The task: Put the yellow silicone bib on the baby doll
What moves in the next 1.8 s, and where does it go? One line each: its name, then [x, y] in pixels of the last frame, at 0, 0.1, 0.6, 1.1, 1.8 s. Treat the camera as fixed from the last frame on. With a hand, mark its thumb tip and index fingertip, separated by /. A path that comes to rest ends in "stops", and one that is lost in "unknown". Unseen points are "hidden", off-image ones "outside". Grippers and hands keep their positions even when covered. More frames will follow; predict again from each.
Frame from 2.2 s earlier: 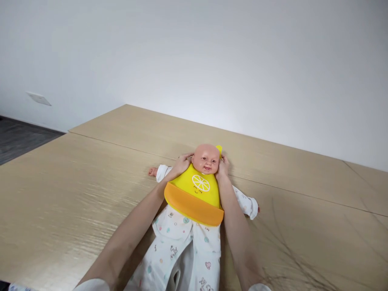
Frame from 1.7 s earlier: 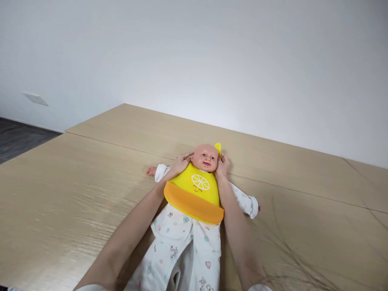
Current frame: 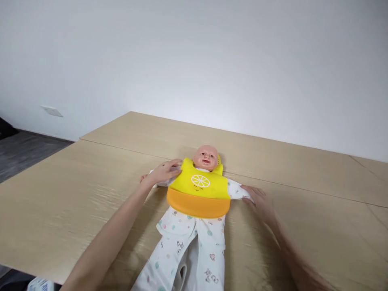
yellow silicone bib: [199, 189] [199, 189] [199, 189] [202, 181] [205, 184]
baby doll in white pajamas: [196, 219] [196, 219] [199, 209] stops
left hand: [180, 170]/[183, 162] [174, 179]/[181, 166] [166, 173]/[174, 167] [174, 170]/[178, 167] [185, 172]/[180, 171]
right hand: [244, 196]/[240, 187] [243, 191]/[239, 184] [246, 181]/[240, 171] [225, 207]/[215, 193] [226, 208]/[218, 198]

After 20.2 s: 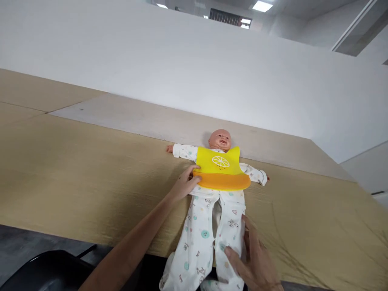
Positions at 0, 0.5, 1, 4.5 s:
yellow silicone bib: [220, 169] [221, 169] [220, 169] [211, 170]
baby doll in white pajamas: [218, 193] [219, 195] [219, 194] [205, 199]
left hand: [199, 178]/[201, 169] [198, 177]/[200, 167] [199, 178]/[200, 167] [203, 148]/[202, 145]

